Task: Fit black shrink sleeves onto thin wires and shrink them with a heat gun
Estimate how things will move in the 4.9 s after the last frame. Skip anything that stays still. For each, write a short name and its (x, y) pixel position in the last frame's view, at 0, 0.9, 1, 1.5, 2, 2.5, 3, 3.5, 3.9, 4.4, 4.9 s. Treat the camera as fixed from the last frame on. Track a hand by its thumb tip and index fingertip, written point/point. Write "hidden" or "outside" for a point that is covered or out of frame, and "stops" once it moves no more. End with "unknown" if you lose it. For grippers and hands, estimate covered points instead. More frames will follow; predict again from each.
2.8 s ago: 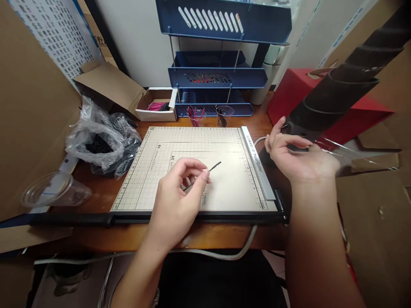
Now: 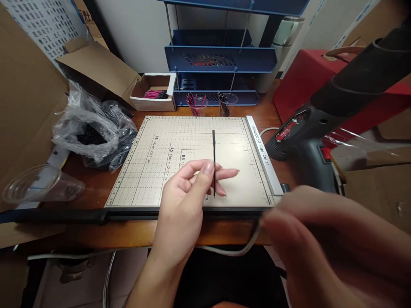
thin black wire with sleeve: (215, 164) (225, 170) (224, 170) (226, 174) (226, 172) (231, 175) (229, 180) stops
left hand: (219, 159)/(221, 172) (227, 166)/(229, 179) (228, 168)/(229, 180) (227, 170)/(225, 190) (229, 171)/(237, 180) (238, 180)/(235, 182) (240, 183)/(241, 186) (242, 182)/(238, 188) (240, 181)/(241, 184) (235, 178)/(245, 186) (239, 181)/(244, 185)
right hand: (248, 226)/(260, 240) (214, 197)/(218, 206) (212, 202)/(219, 209) (221, 197)/(226, 213) (220, 195)/(231, 206) (220, 198)/(218, 204) (219, 204)/(215, 210) (221, 207)/(223, 218) (218, 208)/(224, 218) (216, 212)/(236, 222) (219, 205)/(226, 217)

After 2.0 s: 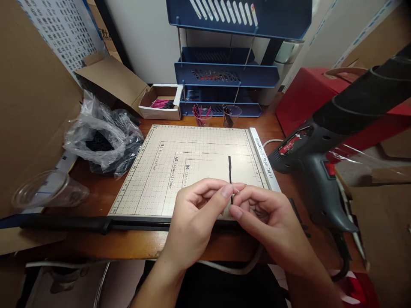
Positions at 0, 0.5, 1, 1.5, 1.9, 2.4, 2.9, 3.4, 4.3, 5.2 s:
thin black wire with sleeve: (231, 185) (236, 188) (234, 193) (234, 193) (233, 192) (233, 192) (235, 192) (193, 175) hidden hidden
left hand: (234, 185)/(242, 194) (244, 194)/(240, 196) (246, 197)/(246, 200) (248, 196)/(244, 203) (245, 195)/(246, 199) (241, 192)/(251, 201) (245, 195)/(250, 200) (187, 180)/(191, 186) (234, 98)/(233, 102) (189, 103)/(191, 102)
right hand: (225, 209)/(236, 220) (224, 211)/(222, 217) (224, 217)/(219, 223) (226, 221)/(227, 233) (222, 222)/(229, 233) (220, 226)/(241, 237) (223, 219)/(230, 232) (220, 211)/(221, 221) (218, 213)/(216, 221) (217, 210)/(215, 215)

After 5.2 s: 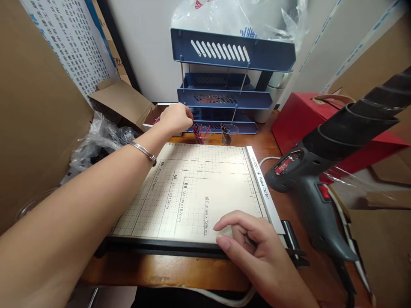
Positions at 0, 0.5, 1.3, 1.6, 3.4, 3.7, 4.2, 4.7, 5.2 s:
thin black wire with metal terminal: hidden hidden (222, 212) (225, 221) (203, 201) (203, 201) (202, 209) (211, 205) (217, 204)
left hand: (190, 123)/(192, 122) (198, 124)/(197, 124) (215, 230)/(225, 234) (215, 216)/(216, 214) (203, 185)/(204, 181) (207, 188)/(207, 182) (207, 191)/(209, 201) (218, 207)/(219, 213) (220, 207)/(221, 214)
right hand: (213, 234)/(213, 238) (213, 234)/(212, 238) (230, 222)/(217, 199) (222, 227)/(212, 217) unknown

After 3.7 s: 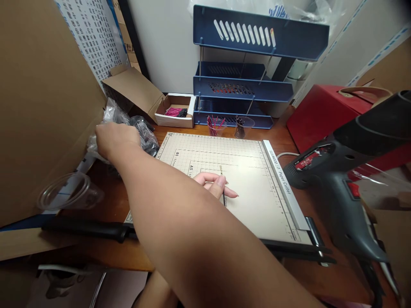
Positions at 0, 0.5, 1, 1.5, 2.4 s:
thin black wire with metal terminal: (223, 192) (224, 200) (233, 196) (239, 196) (237, 197)
left hand: (229, 178)/(227, 173) (230, 182)/(230, 192) (242, 198)/(241, 204) (243, 198)/(243, 205) (239, 199)/(238, 207)

